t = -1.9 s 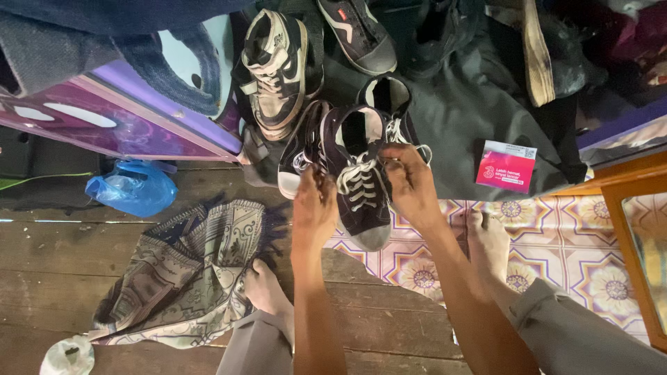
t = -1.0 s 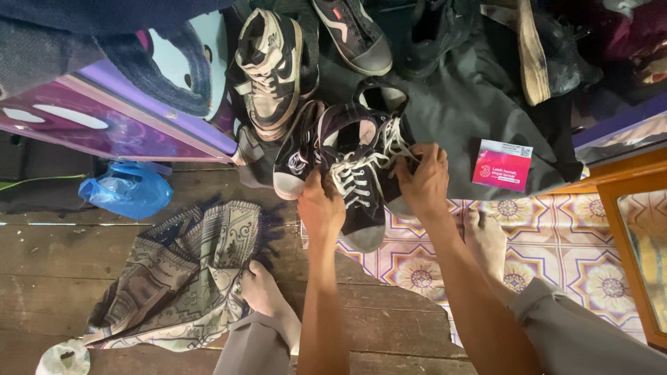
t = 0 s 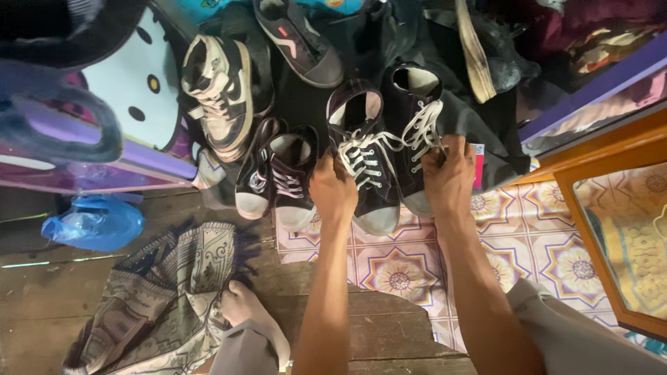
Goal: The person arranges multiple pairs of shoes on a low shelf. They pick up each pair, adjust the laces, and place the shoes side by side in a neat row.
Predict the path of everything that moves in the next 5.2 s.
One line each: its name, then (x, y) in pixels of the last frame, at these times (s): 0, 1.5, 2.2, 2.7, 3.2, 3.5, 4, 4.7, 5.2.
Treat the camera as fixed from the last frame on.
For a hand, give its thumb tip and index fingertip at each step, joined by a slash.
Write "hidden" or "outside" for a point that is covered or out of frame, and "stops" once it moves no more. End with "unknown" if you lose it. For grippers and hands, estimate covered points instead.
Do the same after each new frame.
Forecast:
small black sneaker with strap and white toe: (257, 172) (257, 172) (261, 169) (270, 169) (329, 149) (362, 141) (374, 142) (375, 127) (374, 128)
small black sneaker with strap and white toe: (294, 179) (294, 179) (286, 177) (293, 175) (368, 156) (410, 147) (426, 147) (428, 142) (432, 136)
left hand: (337, 160)/(336, 148) (282, 187)/(270, 176) (265, 200)/(248, 199) (275, 205)/(258, 197) (335, 196)/(314, 183) (368, 192)/(344, 176) (379, 194)/(344, 172) (396, 167)/(392, 145) (429, 162)/(423, 126)
right hand: (435, 154)/(443, 144) (323, 180)/(325, 171) (313, 194)/(322, 175) (335, 193)/(334, 171) (406, 179)/(409, 156) (439, 173)/(446, 149) (441, 169)/(449, 148) (435, 145)/(444, 141) (422, 143)/(433, 139)

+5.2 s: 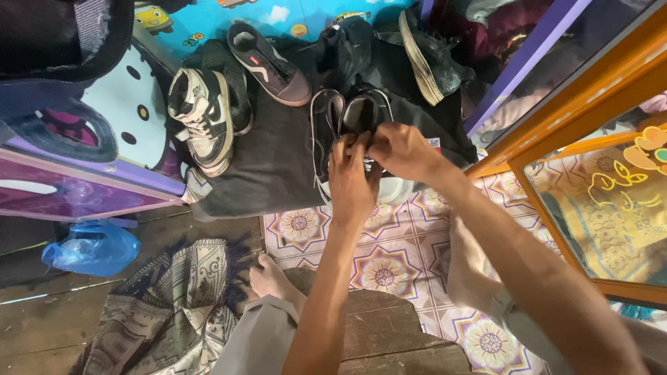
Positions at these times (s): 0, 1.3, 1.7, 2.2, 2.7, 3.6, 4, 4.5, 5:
small black sneaker with strap and white toe: (373, 141) (376, 156) stops
left hand: (378, 163)/(367, 134) (319, 158)/(316, 151) (329, 155)/(312, 158) (359, 158)/(343, 134) (345, 160)/(341, 144) (342, 159)/(342, 148) (336, 163)/(336, 146) (348, 162)/(348, 156) (349, 164)/(348, 158)
right hand: (374, 149)/(383, 145) (371, 152)/(372, 143) (367, 162)/(364, 151) (370, 163)/(366, 163) (369, 152)/(362, 143) (378, 149)/(383, 149) (374, 145)/(370, 143) (374, 145)/(371, 140) (368, 146)/(366, 141)

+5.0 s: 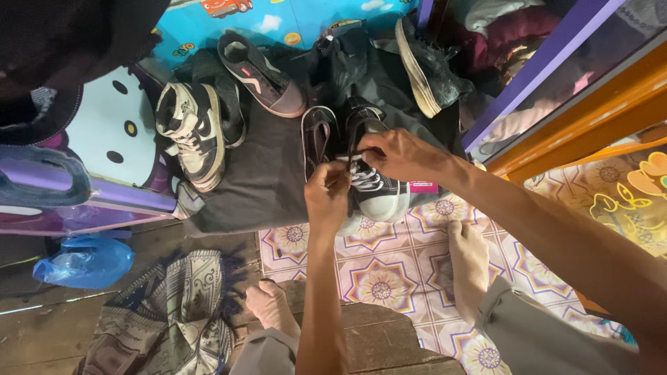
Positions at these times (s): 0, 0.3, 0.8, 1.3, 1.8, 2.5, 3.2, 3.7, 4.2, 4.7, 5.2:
small black sneaker with strap and white toe: (320, 144) (319, 144) (319, 142) (321, 144) (321, 141) (321, 143) (320, 135) (320, 133) (320, 132) (328, 160) (324, 153)
small black sneaker with strap and white toe: (372, 165) (372, 165) (373, 165) (374, 165) (374, 165) (379, 165) (380, 166) (383, 167) (381, 166) (374, 164) (374, 150)
left hand: (347, 173)/(345, 167) (347, 173)/(339, 166) (338, 165)/(324, 152) (328, 165)/(325, 166) (341, 166)/(333, 159) (356, 164)/(360, 150) (358, 164)/(369, 148) (368, 155)/(367, 142) (364, 151)/(359, 145) (323, 178)/(313, 168) (323, 168)/(321, 158)
right hand: (367, 156)/(365, 150) (365, 155)/(364, 147) (366, 155)/(365, 151) (371, 159)/(369, 152) (374, 154)/(367, 150) (388, 146)/(376, 146) (389, 144)/(376, 147) (381, 149)/(375, 147) (382, 144)/(374, 140) (382, 147)/(370, 133) (339, 185)/(343, 176)

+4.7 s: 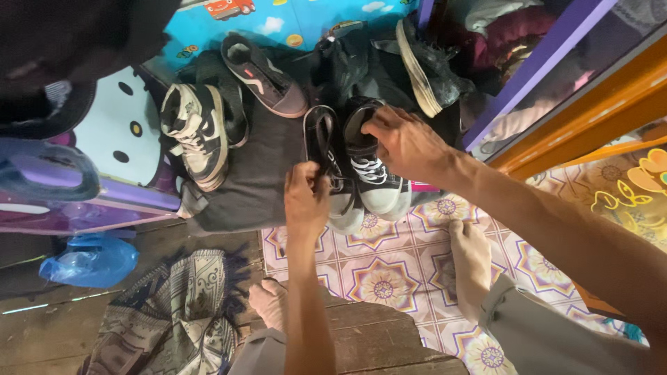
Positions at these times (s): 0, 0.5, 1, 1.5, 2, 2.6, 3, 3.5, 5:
left hand: (325, 177)/(316, 167) (326, 167)/(323, 158) (311, 164)/(298, 141) (297, 162)/(295, 152) (310, 178)/(314, 154) (312, 175)/(316, 147) (326, 165)/(325, 157) (318, 158)/(314, 149) (327, 161)/(323, 149)
right hand: (384, 146)/(371, 132) (341, 184)/(345, 175) (335, 175)/(326, 166) (343, 165)/(340, 153) (342, 159)/(345, 121) (343, 155)/(345, 153) stops

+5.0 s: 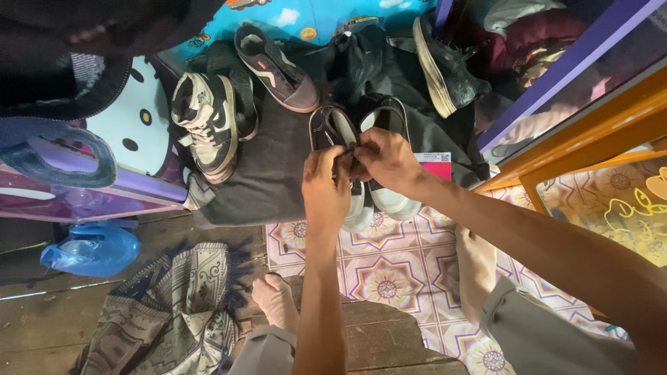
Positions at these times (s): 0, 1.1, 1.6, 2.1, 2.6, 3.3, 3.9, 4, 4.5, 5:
left hand: (343, 159)/(339, 147) (347, 150)/(342, 146) (335, 152)/(330, 146) (332, 177)/(345, 148) (347, 172)/(355, 137) (336, 170)/(330, 131) (334, 167)/(328, 146) (332, 174)/(325, 147) (323, 164)/(324, 144) (325, 168)/(326, 140)
right hand: (358, 150)/(356, 150) (362, 156)/(369, 146) (371, 142)/(368, 138) (377, 136)/(365, 141) (377, 141)/(368, 145) (366, 152)/(357, 142) (367, 154)/(367, 151) (362, 153)/(365, 151) (354, 172)/(344, 169) (343, 167)/(339, 160)

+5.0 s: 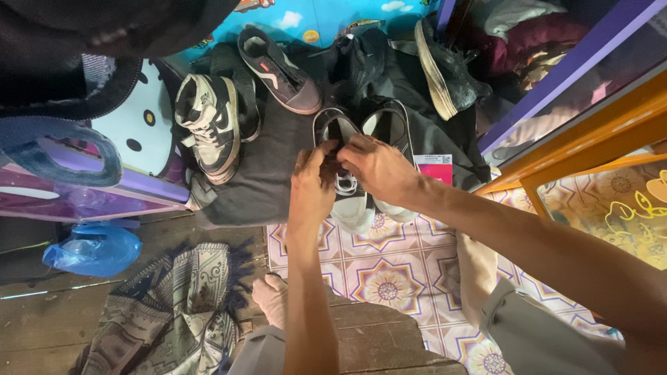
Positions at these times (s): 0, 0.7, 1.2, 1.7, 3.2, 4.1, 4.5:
small black sneaker with strap and white toe: (341, 162) (340, 164) (344, 163) (341, 158) (392, 158) (402, 154) (423, 149)
small black sneaker with strap and white toe: (391, 154) (390, 154) (389, 153) (386, 156) (430, 167) (441, 162) (452, 159)
left hand: (330, 168)/(332, 140) (329, 165)/(333, 155) (338, 168)/(316, 140) (361, 178)/(318, 156) (401, 176)/(375, 161) (406, 172)/(380, 153) (428, 168)/(404, 146)
right hand: (348, 168)/(344, 160) (345, 164)/(346, 156) (371, 165)/(377, 150) (381, 186)/(413, 154) (446, 172)/(445, 154) (459, 162)/(463, 149) (468, 166)/(478, 155)

